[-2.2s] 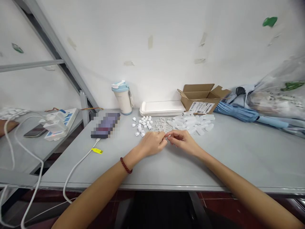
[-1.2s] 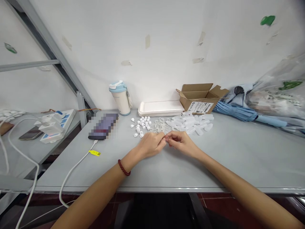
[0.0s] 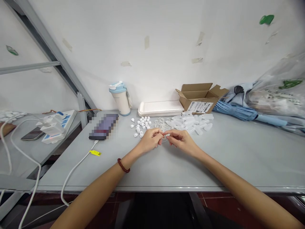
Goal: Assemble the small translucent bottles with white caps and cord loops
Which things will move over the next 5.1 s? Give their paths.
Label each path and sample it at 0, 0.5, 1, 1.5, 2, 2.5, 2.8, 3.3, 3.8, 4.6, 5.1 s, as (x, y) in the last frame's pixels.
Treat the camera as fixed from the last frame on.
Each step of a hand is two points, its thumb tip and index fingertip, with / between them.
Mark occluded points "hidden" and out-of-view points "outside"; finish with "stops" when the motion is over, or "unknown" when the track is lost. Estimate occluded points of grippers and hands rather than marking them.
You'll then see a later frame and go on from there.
left hand: (162, 136)/(163, 139) (163, 136)/(163, 141) (162, 135)/(162, 139) (158, 131)/(159, 134) (157, 131)/(158, 133) (158, 138)/(159, 140) (157, 134)/(157, 136) (157, 130)/(159, 129) (154, 126)/(155, 128) (160, 129)/(159, 130) (158, 124)/(157, 123)
right hand: (167, 137)/(162, 136) (167, 137)/(161, 135) (167, 138)/(160, 134) (170, 134)/(165, 132) (183, 123)/(180, 123) (177, 129)/(175, 129) (171, 138)/(169, 132) (167, 128)/(166, 129) (174, 124)/(172, 123) (169, 128)/(167, 127) (166, 131)/(167, 129)

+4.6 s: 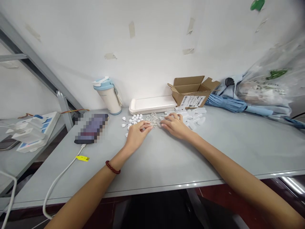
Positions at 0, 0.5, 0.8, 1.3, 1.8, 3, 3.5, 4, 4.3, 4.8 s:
small translucent bottle: hidden (157, 126) (156, 128) (157, 127) (158, 129) (157, 129) (157, 129) (156, 131) (155, 131) (151, 138)
left hand: (153, 127)/(152, 128) (149, 122)/(149, 121) (151, 124)/(151, 125) (152, 127)/(156, 121) (146, 125)/(146, 119) (147, 128)/(133, 108) (147, 124)/(144, 119) (156, 136)/(158, 122) (155, 137)/(159, 126) (152, 146)/(152, 133)
right hand: (163, 125)/(161, 124) (159, 128)/(160, 127) (157, 133)/(159, 127) (157, 131)/(155, 121) (158, 130)/(155, 122) (157, 130)/(155, 124) (158, 128)/(156, 124) (157, 130)/(153, 127) (155, 132)/(155, 129) (152, 139)/(151, 138)

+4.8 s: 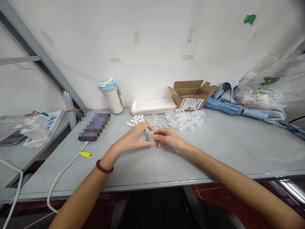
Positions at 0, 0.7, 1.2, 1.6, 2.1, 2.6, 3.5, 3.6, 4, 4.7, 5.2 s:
small translucent bottle: (151, 137) (140, 144) stops
left hand: (152, 144)/(153, 132) (140, 152)/(140, 142) (138, 151)/(140, 143) (130, 120)/(129, 119) (124, 121)/(129, 120) (130, 122)/(130, 123) (128, 125)/(127, 123) (130, 124)/(129, 122) (130, 120)/(130, 119) (151, 129)/(152, 126) (147, 123)/(149, 119)
right hand: (153, 137)/(151, 137) (148, 159)/(141, 142) (147, 161)/(140, 144) (147, 160)/(141, 145) (148, 155)/(143, 143) (149, 152)/(145, 141) (151, 146)/(148, 140) (151, 146)/(148, 139) (152, 144)/(149, 137) (173, 120)/(169, 117) (168, 122)/(166, 123)

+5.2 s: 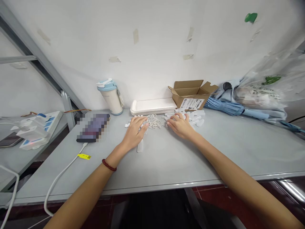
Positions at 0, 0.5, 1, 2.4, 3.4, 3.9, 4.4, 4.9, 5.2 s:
small translucent bottle: hidden (168, 122) (165, 123) (157, 131) (157, 131) (149, 141) (146, 144) stops
left hand: (147, 124)/(149, 119) (149, 123)/(153, 121) (152, 125)/(156, 127) (154, 129)/(152, 132) (158, 137)/(158, 126) (152, 149)/(150, 138) (149, 151)/(147, 140) (142, 153)/(144, 140) (144, 152)/(144, 138)
right hand: (169, 123)/(167, 123) (168, 122)/(165, 123) (165, 126)/(162, 121) (157, 136)/(153, 128) (159, 128)/(157, 127) (153, 141)/(151, 143) (149, 153)/(146, 141) stops

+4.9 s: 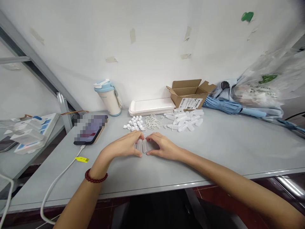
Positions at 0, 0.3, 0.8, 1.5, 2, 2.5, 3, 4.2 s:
small translucent bottle: hidden hidden hidden hidden hidden hidden (166, 130) (156, 133)
left hand: (142, 155)/(143, 141) (144, 153)/(143, 139) (145, 153)/(144, 139) (146, 151)/(145, 137) (146, 152)/(145, 138) (148, 141)/(143, 132) (143, 128)/(145, 129) (146, 126)/(146, 127)
right hand: (147, 155)/(146, 142) (146, 154)/(146, 142) (147, 154)/(146, 142) (147, 152)/(146, 142) (147, 152)/(146, 143) (165, 126)/(165, 122) (165, 123)/(164, 127) (159, 134)/(154, 132)

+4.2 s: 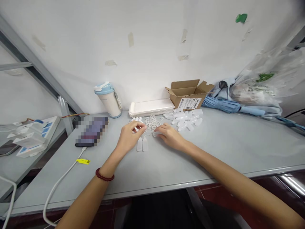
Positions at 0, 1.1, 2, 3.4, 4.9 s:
small translucent bottle: (156, 134) (152, 131) (154, 134) (152, 141) (150, 143)
left hand: (146, 127)/(146, 128) (149, 129)/(148, 129) (153, 133)/(154, 131) (152, 146)/(152, 134) (151, 152)/(149, 138)
right hand: (159, 134)/(154, 133) (157, 134)/(158, 135) (155, 137)/(152, 131) (153, 139)/(152, 139) (151, 152)/(151, 139)

